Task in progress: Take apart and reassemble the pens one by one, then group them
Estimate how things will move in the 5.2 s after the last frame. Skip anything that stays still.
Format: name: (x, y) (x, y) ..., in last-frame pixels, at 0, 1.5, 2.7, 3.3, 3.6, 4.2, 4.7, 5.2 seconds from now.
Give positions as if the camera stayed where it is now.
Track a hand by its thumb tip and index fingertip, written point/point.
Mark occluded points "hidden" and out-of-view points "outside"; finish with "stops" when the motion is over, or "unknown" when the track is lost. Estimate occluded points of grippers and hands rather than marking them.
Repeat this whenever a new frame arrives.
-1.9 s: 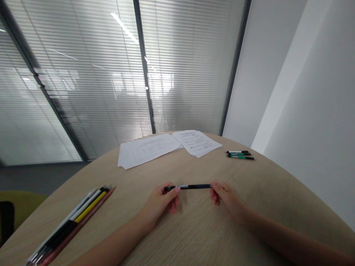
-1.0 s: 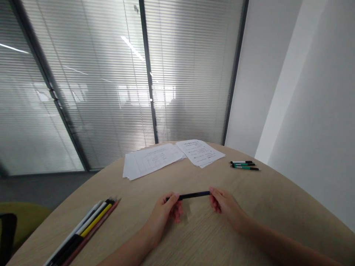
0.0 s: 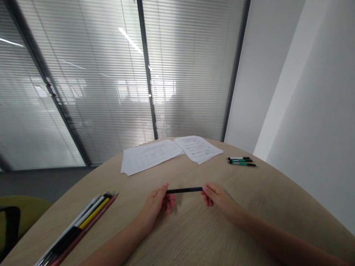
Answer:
dark blue pen barrel: (180, 191) (182, 190) (179, 189) (171, 184) (168, 184) (166, 180) (168, 183) (168, 183)
thin ink refill: hidden hidden hidden (195, 184) (196, 182) (191, 175) (194, 180) (194, 182)
silver pen tip cone: hidden hidden (202, 186) hidden hidden hidden (196, 215) (196, 215)
left hand: (170, 183)/(174, 201) (175, 189)/(171, 202) (172, 184)/(170, 197) (164, 180)/(162, 189) (160, 180)/(158, 188) (155, 180)/(153, 186) (161, 181)/(160, 185) (161, 181)/(161, 184)
right hand: (202, 186)/(203, 198) (202, 186)/(205, 197) (202, 185)/(205, 195) (206, 184)/(207, 190) (209, 181)/(210, 188) (209, 182)/(209, 187) (198, 216)/(194, 218) (198, 217)/(192, 215)

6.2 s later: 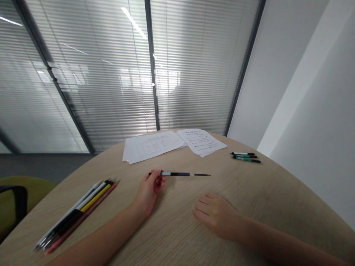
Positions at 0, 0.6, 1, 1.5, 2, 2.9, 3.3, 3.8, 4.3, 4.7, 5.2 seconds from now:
silver pen tip cone: hidden hidden hidden (193, 211) (198, 202) hidden hidden hidden (207, 206) stops
right hand: (198, 216)/(198, 221) (194, 224)/(193, 230) (193, 222)/(190, 228) (196, 217)/(185, 211) (202, 205)/(191, 201) (194, 227)/(183, 232) (195, 219)/(187, 224) (204, 195)/(198, 195) (215, 173)/(211, 170) (210, 180)/(211, 186) (213, 176)/(213, 180)

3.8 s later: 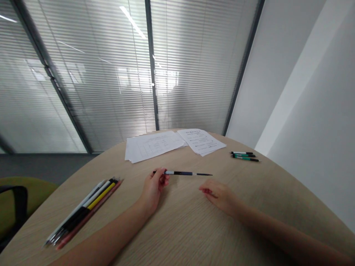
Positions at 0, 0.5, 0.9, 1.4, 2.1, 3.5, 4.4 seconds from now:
dark blue pen barrel: (172, 173) (172, 172) (174, 173) (172, 172) (168, 170) (172, 175) (192, 167)
thin ink refill: (198, 174) (197, 173) (200, 176) (204, 173) (200, 181) stops
left hand: (166, 170)/(165, 172) (166, 170)/(165, 172) (167, 169)/(167, 172) (165, 169)/(165, 172) (159, 169)/(160, 171) (174, 162)/(176, 166) (180, 172)/(182, 170)
right hand: (206, 192)/(200, 193) (216, 171)/(212, 169) (212, 178)/(212, 184) (214, 174)/(214, 179) (211, 179)/(211, 182) (211, 182)/(206, 181) (212, 183)/(207, 177)

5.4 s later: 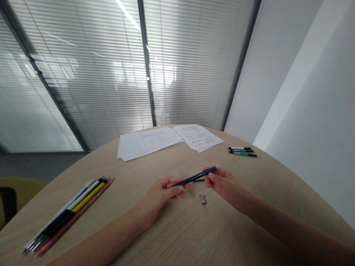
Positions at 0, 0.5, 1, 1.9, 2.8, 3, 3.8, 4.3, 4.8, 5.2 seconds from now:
dark blue pen barrel: (195, 177) (212, 169) (193, 184) (173, 173) (170, 168) (170, 168) (174, 174) (176, 174) stops
thin ink refill: (195, 180) (195, 180) (195, 180) (195, 181) (202, 163) (202, 163) (207, 167) (209, 166) stops
left hand: (186, 188)/(184, 184) (186, 198)/(188, 185) (183, 195)/(189, 187) (165, 176)/(168, 174) (162, 173)/(165, 170) (162, 174)/(165, 171) (165, 176)/(168, 175) (167, 178)/(171, 176) stops
right hand: (208, 176)/(203, 174) (219, 162)/(219, 162) (201, 185)/(200, 182) (210, 178)/(209, 181) (217, 165)/(216, 168) (217, 164)/(216, 167) (223, 162)/(219, 163) (221, 162)/(219, 166) (221, 162)/(218, 165) (222, 161)/(220, 163)

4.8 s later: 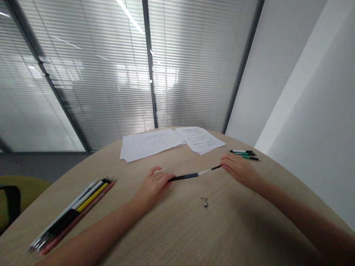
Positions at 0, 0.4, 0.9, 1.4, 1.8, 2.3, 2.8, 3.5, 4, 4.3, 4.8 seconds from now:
dark blue pen barrel: (180, 177) (180, 177) (178, 176) (179, 174) (174, 173) (182, 183) stops
thin ink refill: (211, 169) (212, 169) (208, 167) (194, 167) hidden hidden hidden hidden hidden hidden hidden
small metal spring: (204, 197) (204, 197) (204, 197) (204, 197) (204, 197) (204, 197) (205, 181) stops
right hand: (223, 165)/(220, 168) (224, 164)/(222, 165) (227, 163)/(224, 165) (218, 172)/(212, 161) (210, 194)/(202, 191) (208, 197)/(207, 200) (212, 182)/(210, 185) stops

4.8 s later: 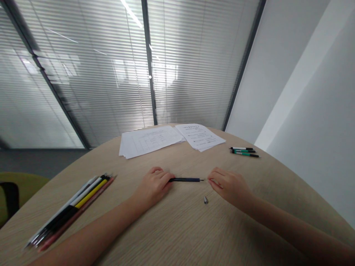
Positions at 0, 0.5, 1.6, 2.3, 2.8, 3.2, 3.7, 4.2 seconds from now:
dark blue pen barrel: (182, 180) (181, 179) (177, 169) (184, 179) (185, 180) stops
silver pen tip cone: (206, 200) (206, 200) (206, 199) (213, 170) (207, 176) (207, 178) stops
left hand: (171, 181)/(173, 179) (171, 182)/(174, 180) (170, 177)/(172, 174) (173, 182)/(177, 179) (174, 183)/(178, 182) (174, 183)/(178, 182) (174, 185)/(176, 183) (178, 187)/(181, 183)
right hand: (211, 180)/(211, 182) (211, 181)/(210, 183) (206, 203)/(199, 202) (214, 172)/(214, 170) (212, 178)/(213, 182) (211, 179)/(209, 180) (209, 181)/(209, 180) (209, 181)/(211, 181)

